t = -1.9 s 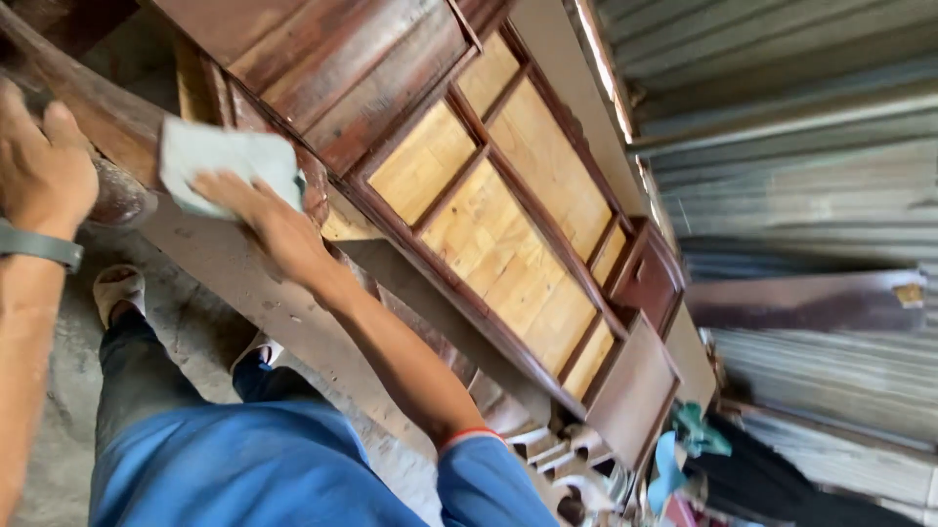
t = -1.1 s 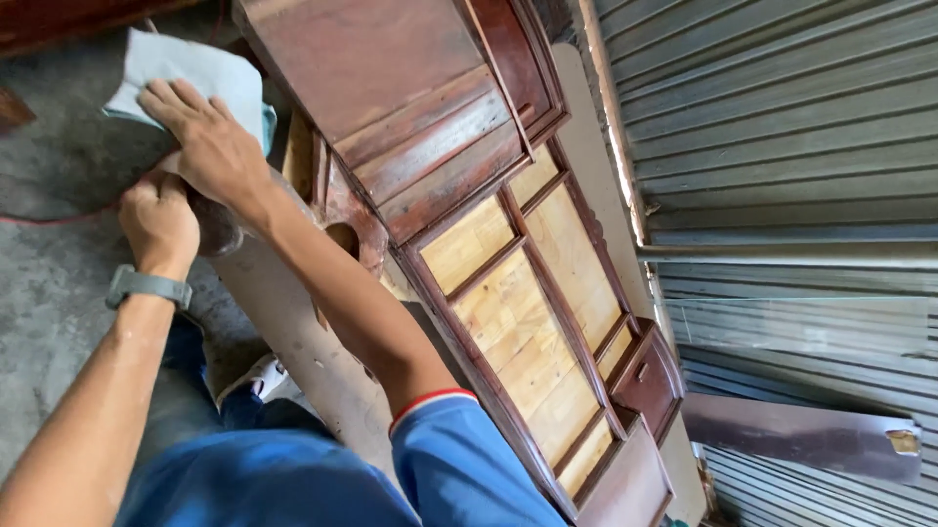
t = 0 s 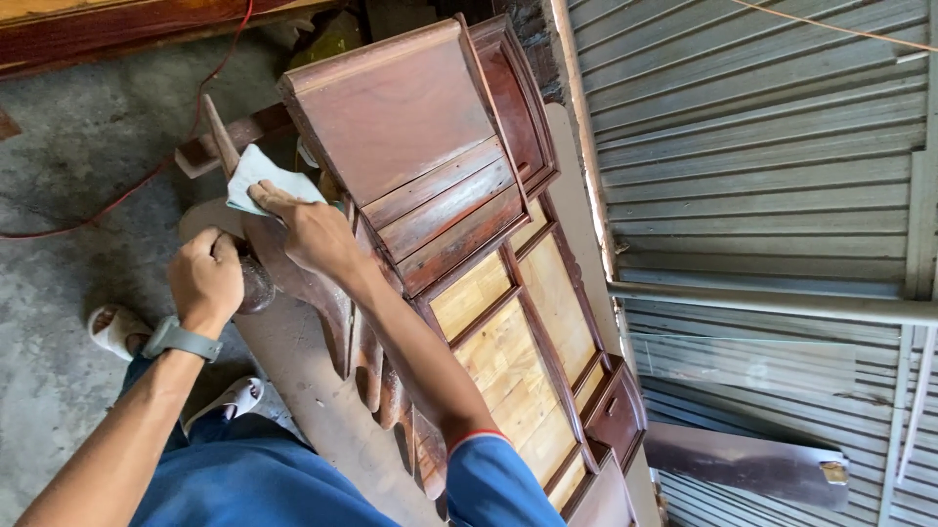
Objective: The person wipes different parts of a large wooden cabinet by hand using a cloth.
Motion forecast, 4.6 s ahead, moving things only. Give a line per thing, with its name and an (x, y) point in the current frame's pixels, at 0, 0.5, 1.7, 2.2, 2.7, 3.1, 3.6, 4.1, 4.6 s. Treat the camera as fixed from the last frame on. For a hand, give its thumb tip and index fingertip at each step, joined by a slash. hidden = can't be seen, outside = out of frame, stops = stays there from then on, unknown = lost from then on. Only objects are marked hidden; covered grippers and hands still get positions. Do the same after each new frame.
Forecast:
folded pale blue cloth: (270, 184) (271, 186) (263, 237) (332, 248) (336, 254) (339, 267) (341, 374) (336, 241) (312, 232)
right hand: (266, 215)/(246, 181) (245, 208)/(242, 181) (225, 286)/(232, 244) (317, 287)/(301, 259) (330, 290)/(315, 260) (341, 296)/(321, 265) (358, 410)/(335, 398) (459, 434)/(468, 416) (449, 432)/(449, 415)

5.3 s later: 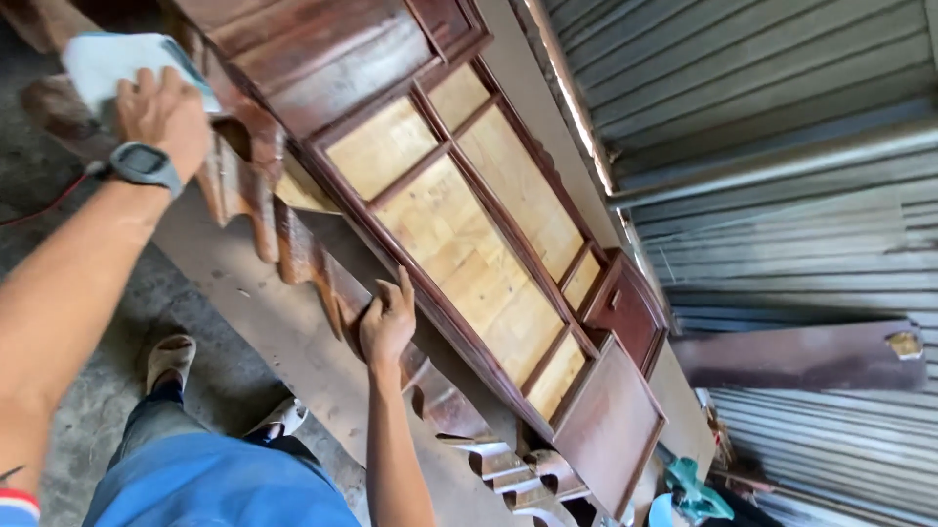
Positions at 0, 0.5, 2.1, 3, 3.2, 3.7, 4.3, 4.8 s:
folded pale blue cloth: (135, 73) (157, 134) hidden (172, 143) (165, 86) (180, 159) (170, 183) (194, 187)
left hand: (194, 110)/(189, 98) (202, 182)/(210, 169) unknown
right hand: (387, 300)/(379, 283) (377, 296)/(371, 281) (236, 188)/(223, 178) (367, 291)/(366, 284) (369, 295)/(370, 284) (364, 296)/(367, 280) stops

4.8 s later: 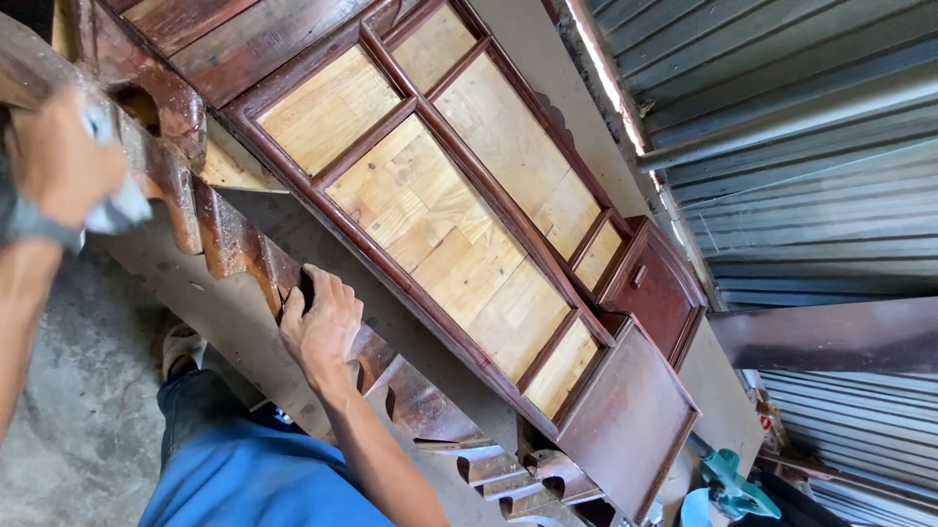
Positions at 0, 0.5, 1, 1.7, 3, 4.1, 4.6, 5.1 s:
folded pale blue cloth: (108, 168) (110, 142) (115, 110) (115, 295) (19, 30) outside outside outside
left hand: (106, 144)/(93, 117) (119, 123)/(109, 104) (108, 90)/(94, 80) (127, 260)/(74, 262) outside outside outside outside
right hand: (297, 289)/(306, 265) (296, 290)/(306, 264) (299, 286)/(308, 261) (135, 402)/(150, 313) (35, 108)/(24, 26) outside (52, 96)/outside (59, 104)/outside

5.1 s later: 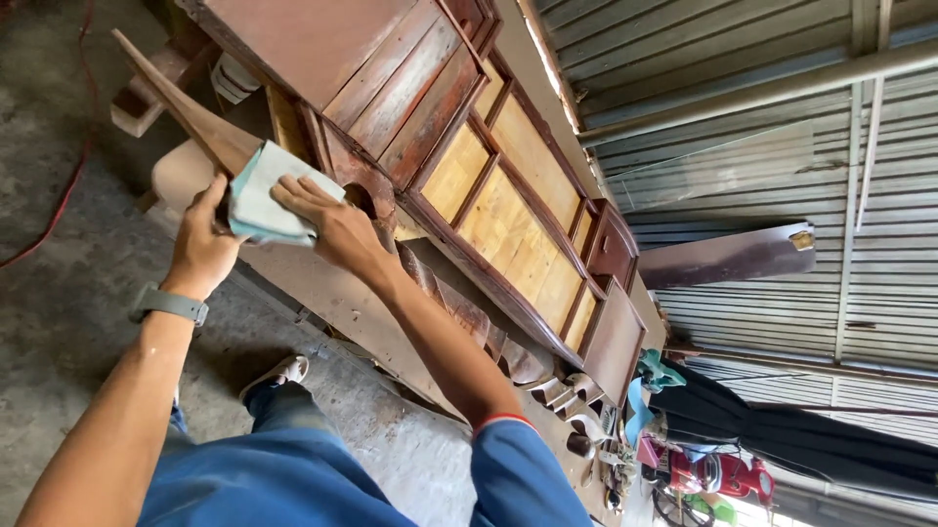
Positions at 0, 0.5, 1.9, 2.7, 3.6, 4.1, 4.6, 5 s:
folded pale blue cloth: (281, 196) (260, 176) (218, 175) (244, 201) (310, 212) (294, 193) (198, 126) (202, 143)
left hand: (250, 211)/(247, 207) (253, 209)/(238, 189) (229, 234)/(228, 187) (215, 190)/(211, 168) (265, 199)/(237, 167) (296, 227)/(238, 170) (302, 221)/(231, 178) (298, 222)/(222, 185)
right hand: (322, 219)/(263, 176) (297, 211)/(245, 162) (221, 239)/(229, 176) (271, 252)/(251, 200) (334, 229)/(324, 186) (315, 218)/(312, 177) (248, 165)/(220, 118) (238, 167)/(218, 130)

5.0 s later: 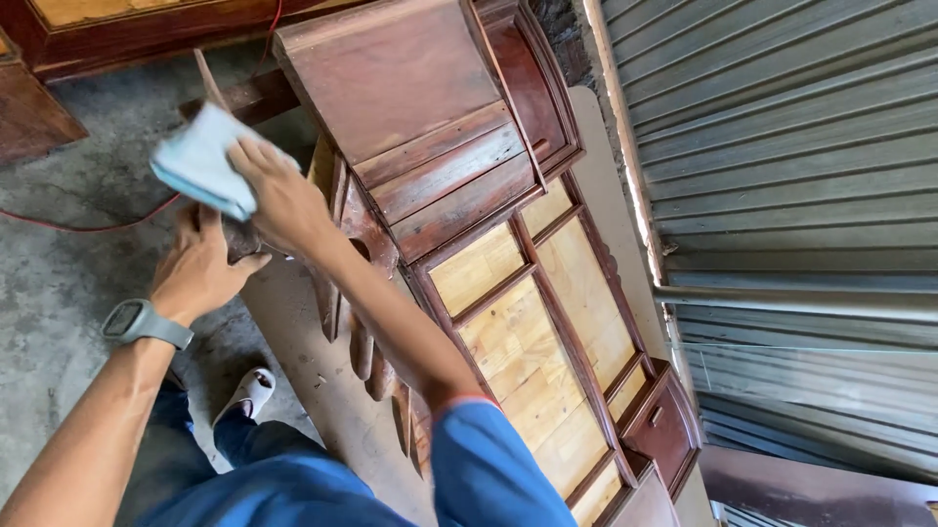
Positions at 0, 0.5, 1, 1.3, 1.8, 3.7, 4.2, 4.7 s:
folded pale blue cloth: (214, 161) (198, 146) (282, 260) (280, 251) (291, 257) (357, 250) (346, 281) (348, 263)
left hand: (268, 260)/(213, 202) (266, 259)/(217, 202) (247, 265)/(224, 202) (251, 266)/(215, 191) (249, 255)/(223, 193) unknown
right hand: (241, 193)/(232, 154) (238, 174)/(218, 133) (314, 275)/(296, 231) (318, 274)/(309, 230) (319, 280)/(312, 240) (363, 298)/(377, 244) (371, 309)/(372, 263) (376, 292)/(375, 255)

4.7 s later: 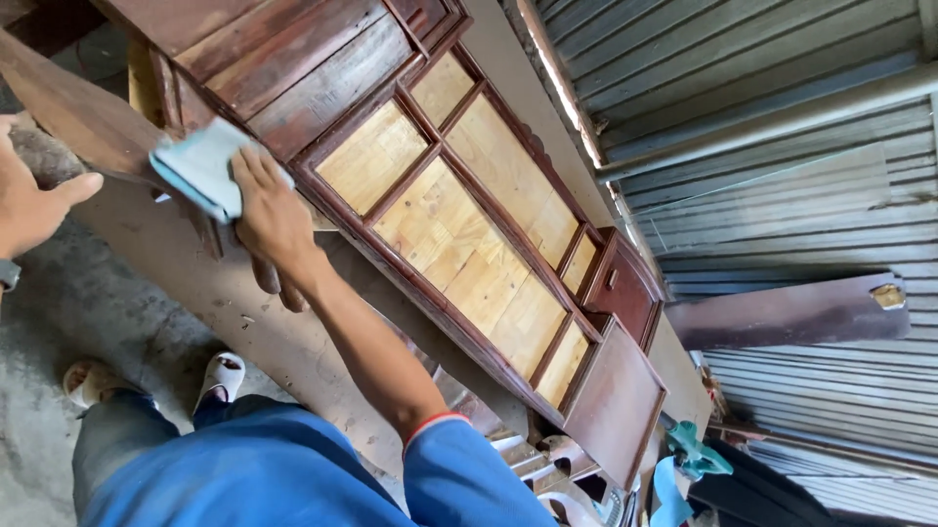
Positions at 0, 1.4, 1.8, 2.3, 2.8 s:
folded pale blue cloth: (208, 168) (231, 189) (228, 207) (236, 182) hidden
right hand: (256, 198)/(239, 155) (270, 230)/(249, 175) (266, 240)/(249, 198) (244, 212)/(235, 203) (241, 72)/(275, 63)

